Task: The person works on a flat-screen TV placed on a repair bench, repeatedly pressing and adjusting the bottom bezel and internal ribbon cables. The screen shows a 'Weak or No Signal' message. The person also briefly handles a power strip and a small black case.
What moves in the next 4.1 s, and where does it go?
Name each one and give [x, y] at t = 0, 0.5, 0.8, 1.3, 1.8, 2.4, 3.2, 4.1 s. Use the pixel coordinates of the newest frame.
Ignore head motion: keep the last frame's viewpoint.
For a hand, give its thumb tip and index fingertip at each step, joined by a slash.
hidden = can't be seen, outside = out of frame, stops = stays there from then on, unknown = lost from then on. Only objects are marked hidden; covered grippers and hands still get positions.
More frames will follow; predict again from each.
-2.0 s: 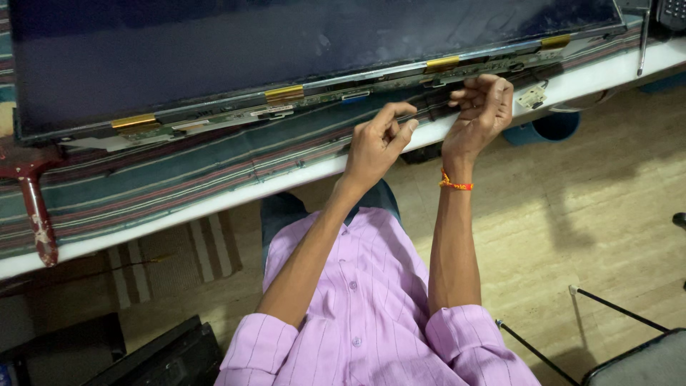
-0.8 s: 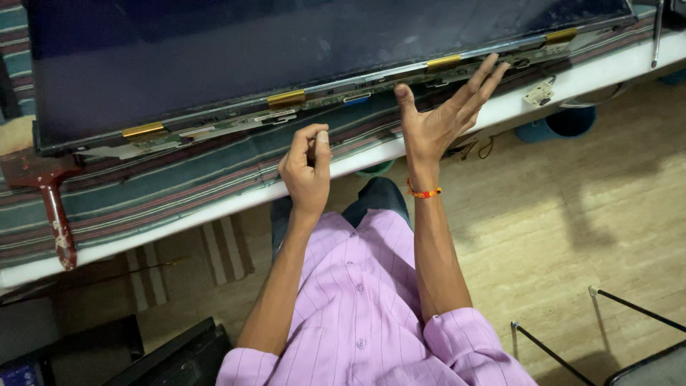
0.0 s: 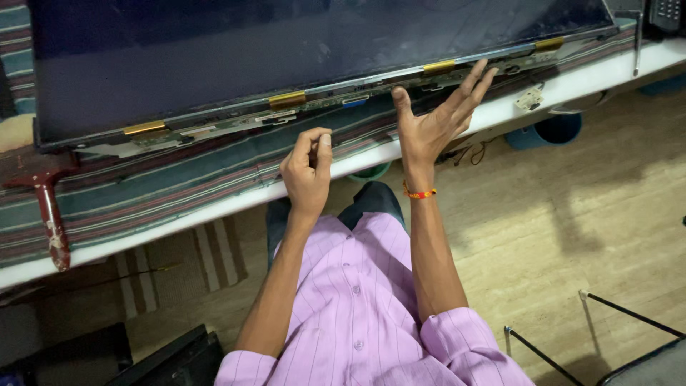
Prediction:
left hand: [327, 138]/[329, 133] [329, 137]/[329, 134] [332, 139]/[333, 135] [393, 143]/[392, 133] [451, 174]/[461, 147] [407, 188]/[417, 174] [414, 186]/[433, 167] [308, 151]/[299, 140]
right hand: [393, 93]/[477, 68] [391, 91]/[479, 64] [390, 90]/[477, 64] [390, 99]/[469, 74] [582, 84]/[582, 75] outside outside [379, 123]/[376, 117]

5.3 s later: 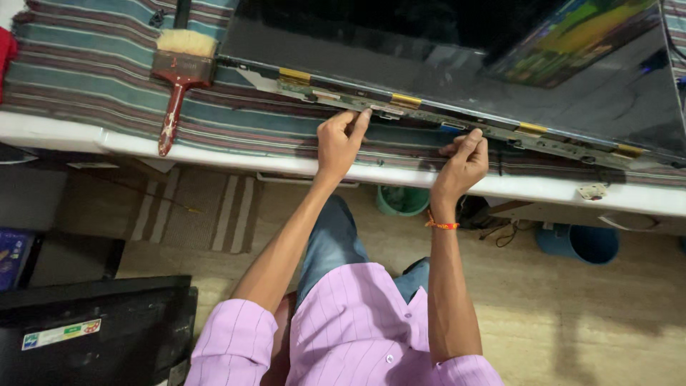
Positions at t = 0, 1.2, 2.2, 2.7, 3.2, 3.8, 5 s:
flat-screen TV: [456, 51] [450, 49] [451, 46] [453, 45] [453, 43] [446, 44] [441, 46]
left hand: [368, 112]/[362, 126] [349, 104]/[356, 112] [310, 86]/[320, 101] [308, 88]/[316, 104] [302, 89]/[315, 97] [300, 90]/[311, 102] [309, 92]/[311, 103]
right hand: [480, 133]/[456, 145] [471, 128]/[453, 144] [466, 129]/[450, 145] [463, 130]/[450, 147] [465, 132]/[448, 147] [475, 132]/[462, 135] [480, 130]/[471, 138]

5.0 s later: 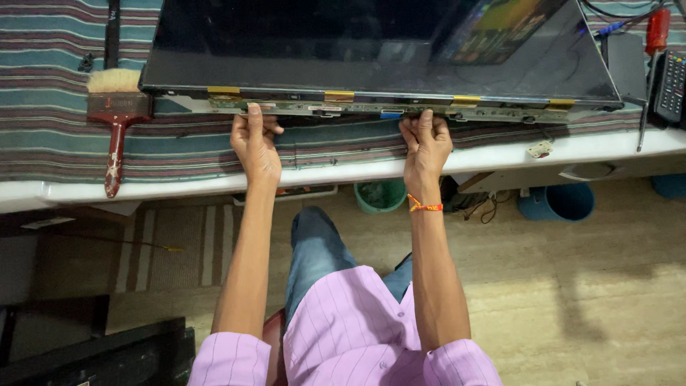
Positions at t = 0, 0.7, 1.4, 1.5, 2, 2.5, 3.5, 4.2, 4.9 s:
flat-screen TV: [375, 41] [376, 26] [388, 27] [387, 27] [388, 24] [390, 26] [389, 29] [382, 28] [384, 34]
left hand: [253, 107]/[260, 118] [259, 107]/[263, 109] [241, 100]/[264, 106] [229, 103]/[251, 104] [213, 100]/[221, 109] [226, 91]/[225, 105] [222, 81]/[223, 97] [227, 79]/[225, 98] [289, 103]/[287, 104]

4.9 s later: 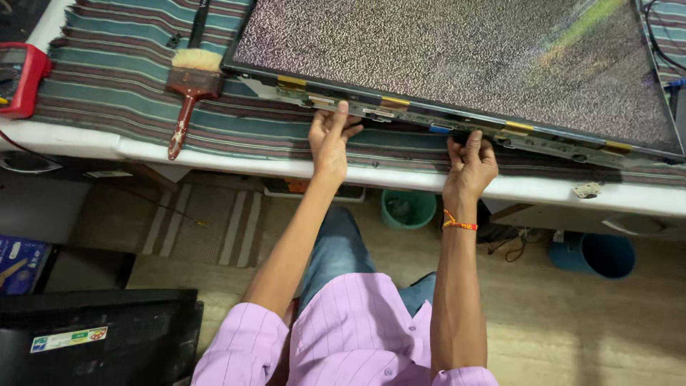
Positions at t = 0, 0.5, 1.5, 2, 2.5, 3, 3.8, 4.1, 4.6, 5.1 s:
flat-screen TV: [445, 54] [445, 53] [445, 50] [445, 49] [446, 45] [449, 44] [430, 35] stops
left hand: [342, 103]/[339, 105] [348, 105]/[348, 108] [407, 139]/[397, 93] [411, 138]/[410, 96] [396, 127]/[394, 93] [401, 132]/[394, 95] [493, 160]/[512, 118] [483, 172]/[516, 122] [497, 172]/[529, 121] [504, 166]/[528, 120]
right hand: [479, 135]/[470, 146] [479, 133]/[470, 145] [477, 134]/[469, 144] [476, 134]/[467, 142] [472, 134]/[464, 142] [472, 134]/[465, 144] [474, 135]/[470, 123] [484, 138]/[475, 121] [497, 149]/[482, 127] [502, 150]/[485, 123]

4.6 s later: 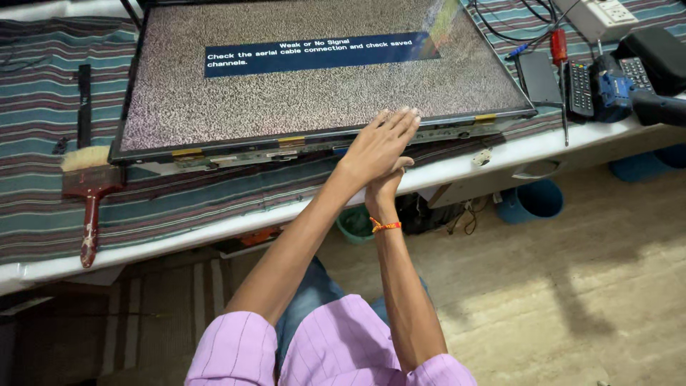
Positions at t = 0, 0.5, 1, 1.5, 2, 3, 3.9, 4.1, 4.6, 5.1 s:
left hand: [412, 166]/[418, 116] [414, 159]/[417, 115] [416, 163]/[416, 116] [420, 169]/[416, 116] [420, 172]/[415, 116] [350, 152]/[348, 160] [328, 147]/[330, 146] stops
right hand: [405, 146]/[386, 132] [408, 146]/[387, 128] [412, 150]/[392, 127] [410, 147]/[392, 121] [409, 149]/[388, 124] [374, 138]/[372, 151] [377, 141]/[374, 152] [377, 141]/[374, 152] [388, 141]/[377, 152] [384, 143]/[376, 148]

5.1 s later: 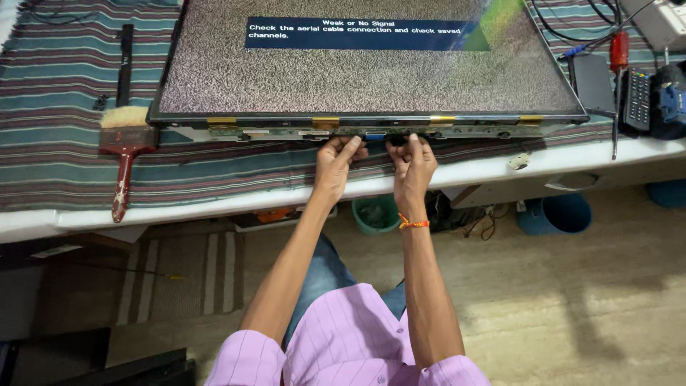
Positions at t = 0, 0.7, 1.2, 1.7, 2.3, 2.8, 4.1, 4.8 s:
flat-screen TV: [360, 51] [360, 53] [340, 58] [332, 57] [335, 59] [337, 60] [341, 80] [342, 92]
left hand: [358, 133]/[361, 133] [357, 135]/[361, 134] [353, 139]/[355, 136] [350, 139]/[350, 136] [350, 140]/[351, 137] [352, 140]/[353, 137] [311, 194]/[303, 179] [320, 184]/[300, 175]
right hand: [416, 135]/[407, 139] [412, 131]/[408, 144] [407, 130]/[400, 140] [403, 129]/[396, 137] [403, 131]/[395, 138] [405, 132]/[397, 139] [389, 160]/[384, 173] [437, 211]/[431, 211]

